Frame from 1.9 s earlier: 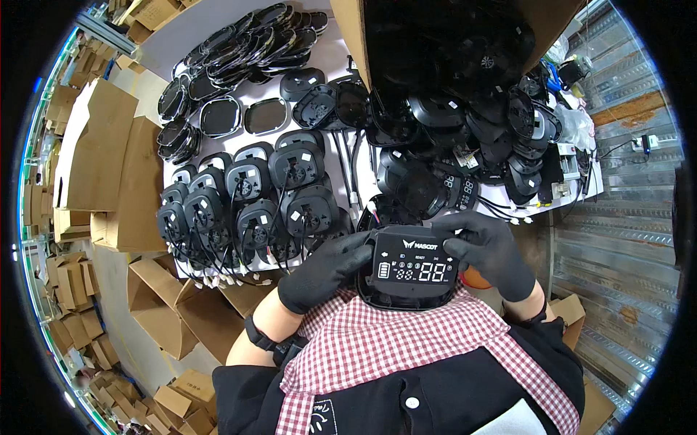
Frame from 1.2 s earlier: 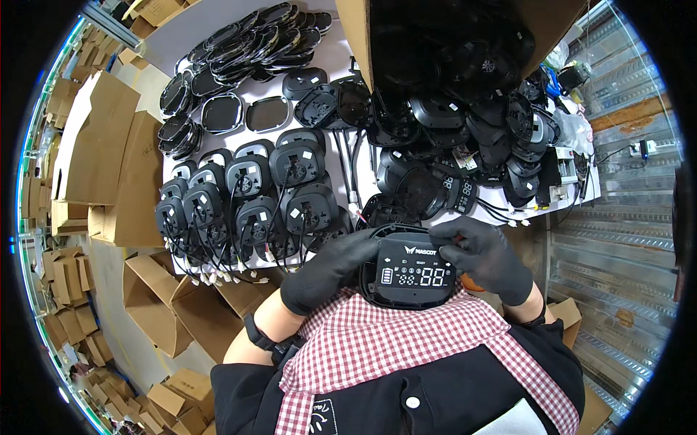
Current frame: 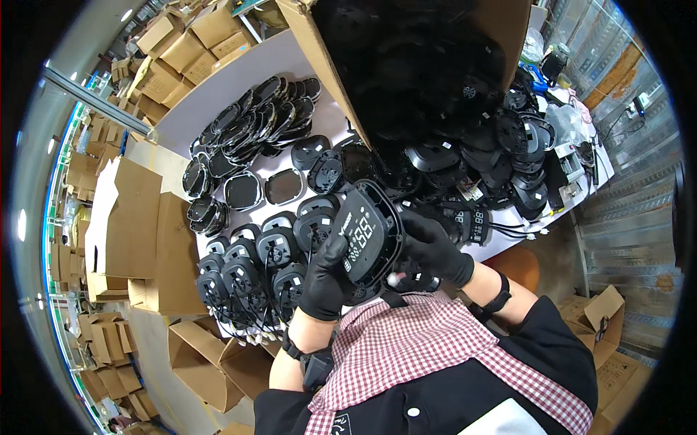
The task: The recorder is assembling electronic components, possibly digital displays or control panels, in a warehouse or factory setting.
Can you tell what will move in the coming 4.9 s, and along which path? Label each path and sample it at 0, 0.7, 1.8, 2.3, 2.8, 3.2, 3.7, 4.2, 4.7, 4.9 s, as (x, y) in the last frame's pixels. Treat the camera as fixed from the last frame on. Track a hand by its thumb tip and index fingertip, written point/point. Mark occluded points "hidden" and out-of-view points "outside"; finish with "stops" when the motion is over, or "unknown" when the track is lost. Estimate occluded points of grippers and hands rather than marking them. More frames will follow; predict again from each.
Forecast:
black MASCOT digital display panel: (359, 235) (376, 223) (436, 224) hidden hidden hidden hidden hidden hidden hidden
black plastic display housing: (368, 236) (376, 221) (439, 220) (436, 232) (435, 243) (429, 243) (415, 248) (403, 246) (398, 262) (395, 266)
tinted cover with chrome rim: (283, 187) (283, 187) (350, 215) (426, 232) (428, 245) (422, 247) (402, 251) (401, 246) (397, 262) (393, 265)
left hand: (341, 241)/(359, 223) (296, 200)/(297, 194) (299, 221)/(296, 194) (433, 294)/(448, 275) (441, 305)/(392, 224) (425, 290)/(394, 222) (409, 296)/(384, 226) (406, 274)/(362, 218) (369, 237)/(379, 233) (375, 219)/(381, 236)
right hand: (397, 238)/(381, 221) (392, 232)/(387, 219) (446, 233)/(442, 219) (453, 249)/(435, 246) (454, 254)/(438, 245) (437, 271)/(429, 252) (421, 276)/(415, 246) (430, 258)/(419, 254) (429, 259)/(422, 263) (424, 262)/(420, 267)

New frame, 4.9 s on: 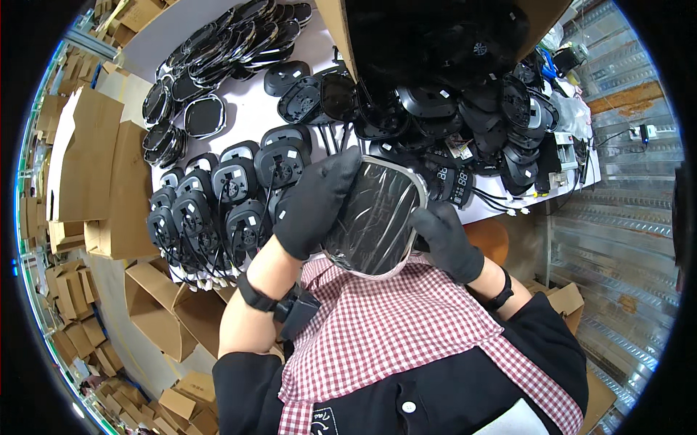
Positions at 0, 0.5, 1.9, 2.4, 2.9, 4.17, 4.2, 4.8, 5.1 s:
black plastic display housing: (372, 217) (367, 225) (338, 147) (279, 151) (267, 192) (239, 203) stops
tinted cover with chrome rim: (371, 216) (352, 224) hidden hidden hidden hidden hidden hidden hidden
left hand: (356, 156)/(360, 179) (349, 176)/(352, 184) (313, 170)/(337, 155) (253, 173)/(289, 159) (250, 220)/(257, 200) (231, 252)/(216, 239) (227, 250)/(213, 237) (357, 237)/(353, 236) (352, 235)/(353, 231)
right hand: (409, 217)/(400, 223) (389, 232)/(383, 229) (348, 188)/(348, 162) (304, 169)/(308, 138) (287, 187)/(284, 168) (247, 193)/(237, 163) (247, 192)/(238, 162) (415, 226)/(425, 229) (408, 226)/(412, 227)

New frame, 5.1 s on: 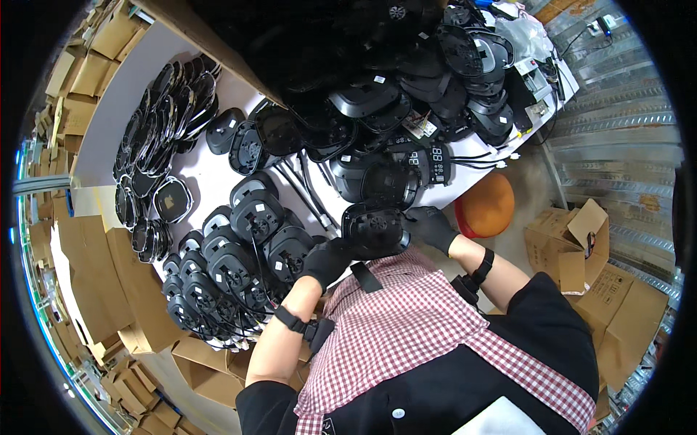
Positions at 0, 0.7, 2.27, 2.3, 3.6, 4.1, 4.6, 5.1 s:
black plastic display housing: (376, 229) (364, 217) (351, 207) (351, 207) (375, 208) (378, 212) (385, 220) (379, 215)
black MASCOT digital display panel: (436, 164) (436, 164) (437, 155) (437, 162) (459, 180) (448, 179) stops
left hand: (351, 253)/(351, 249) (378, 251)/(377, 219) (414, 220)/(411, 227) (412, 222)/(407, 230) (342, 207)/(340, 195) (343, 213)/(335, 201) (360, 221)/(352, 204) (361, 236)/(372, 228)
right hand: (401, 223)/(407, 221) (455, 175)/(454, 172) (417, 191)/(409, 174) (404, 216)/(395, 195) (413, 214)/(420, 206) (402, 236)/(401, 228) (400, 230)/(393, 220) (392, 222)/(388, 214)

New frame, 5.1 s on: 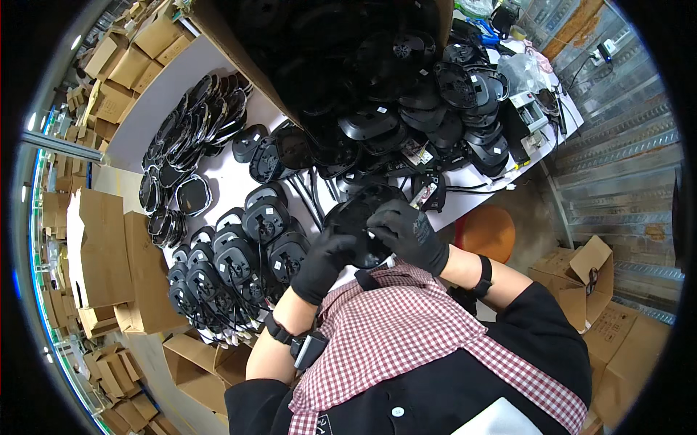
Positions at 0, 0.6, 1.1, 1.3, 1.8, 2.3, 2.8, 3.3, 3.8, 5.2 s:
black plastic display housing: (365, 223) (303, 201) (246, 205) (268, 212) (295, 211) (336, 229) (341, 222) (333, 212) (359, 232) (335, 227)
black MASCOT digital display panel: (426, 194) (419, 196) (379, 217) (406, 234) (394, 216) (338, 210) (352, 211) (371, 222) (377, 225) (344, 234)
left hand: (350, 243)/(361, 238) (275, 231)/(294, 211) (237, 243)/(248, 228) (264, 247)/(266, 226) (291, 244)/(285, 212) (341, 267)/(337, 241) (333, 238)/(351, 228) (324, 230)/(336, 222) (325, 225)/(345, 219) (328, 243)/(326, 218)
right hand: (376, 231)/(373, 222) (428, 229)/(397, 193) (406, 215)/(398, 193) (434, 216)/(425, 195) (422, 251)/(397, 241) (396, 196)/(388, 175) (379, 231)/(383, 174) (387, 253)/(390, 202) (405, 208)/(400, 187) (371, 207)/(359, 194)

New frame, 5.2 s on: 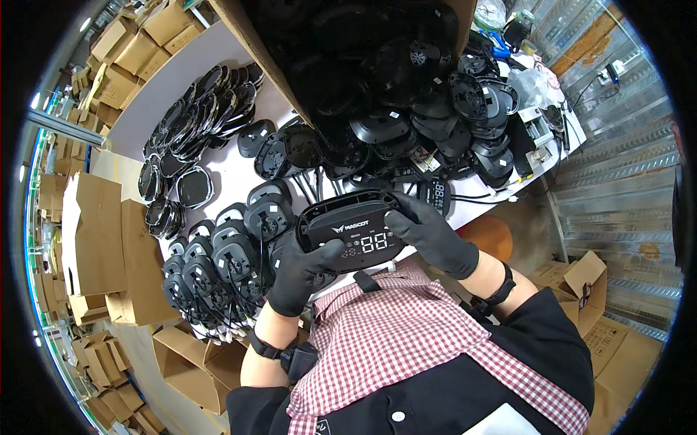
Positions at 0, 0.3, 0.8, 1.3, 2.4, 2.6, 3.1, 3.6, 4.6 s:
black plastic display housing: (352, 228) (347, 230) (339, 216) (350, 216) (353, 218) (347, 220) (346, 214) (310, 206) (311, 208)
black MASCOT digital display panel: (356, 236) (351, 238) (345, 225) (352, 224) (356, 225) (350, 227) (347, 222) (311, 210) (315, 209)
left hand: (341, 244)/(338, 219) (330, 244)/(329, 221) (330, 230)/(322, 210) (283, 220)/(323, 210) (315, 219)/(335, 212) (342, 229)/(336, 208) (334, 223)/(326, 202) (289, 220)/(297, 199) (195, 191)/(186, 196)
right hand: (387, 211)/(372, 198) (378, 215)/(367, 207) (388, 215)/(397, 188) (382, 212)/(389, 204) (385, 207)/(389, 210) (378, 219)/(391, 207) (373, 203)/(368, 198) (343, 230)/(330, 213) (324, 220)/(322, 213)

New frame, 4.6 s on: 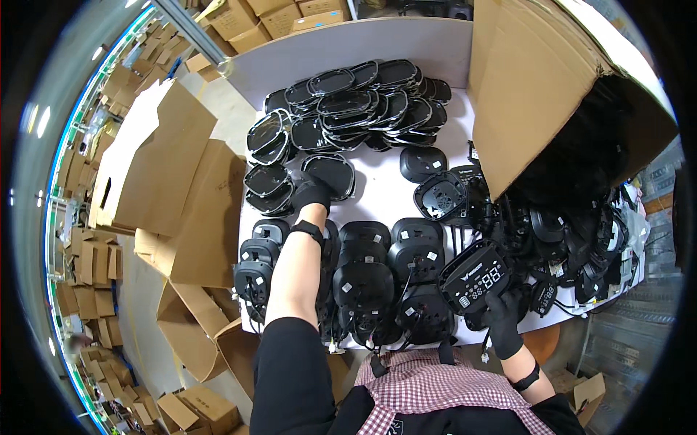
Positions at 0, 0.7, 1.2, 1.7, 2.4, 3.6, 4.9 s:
black plastic display housing: (476, 276) (494, 273) (472, 324) outside outside outside outside
black MASCOT digital display panel: (479, 279) (497, 278) (476, 322) outside hidden hidden hidden
tinted cover with chrome rim: (329, 175) (346, 161) outside outside outside outside outside
left hand: (321, 180)/(304, 177) (325, 176)/(310, 180) outside outside outside outside outside
right hand: (487, 294)/(482, 285) (508, 291)/(501, 284) (497, 326)/(480, 317) outside/(388, 427) outside outside outside

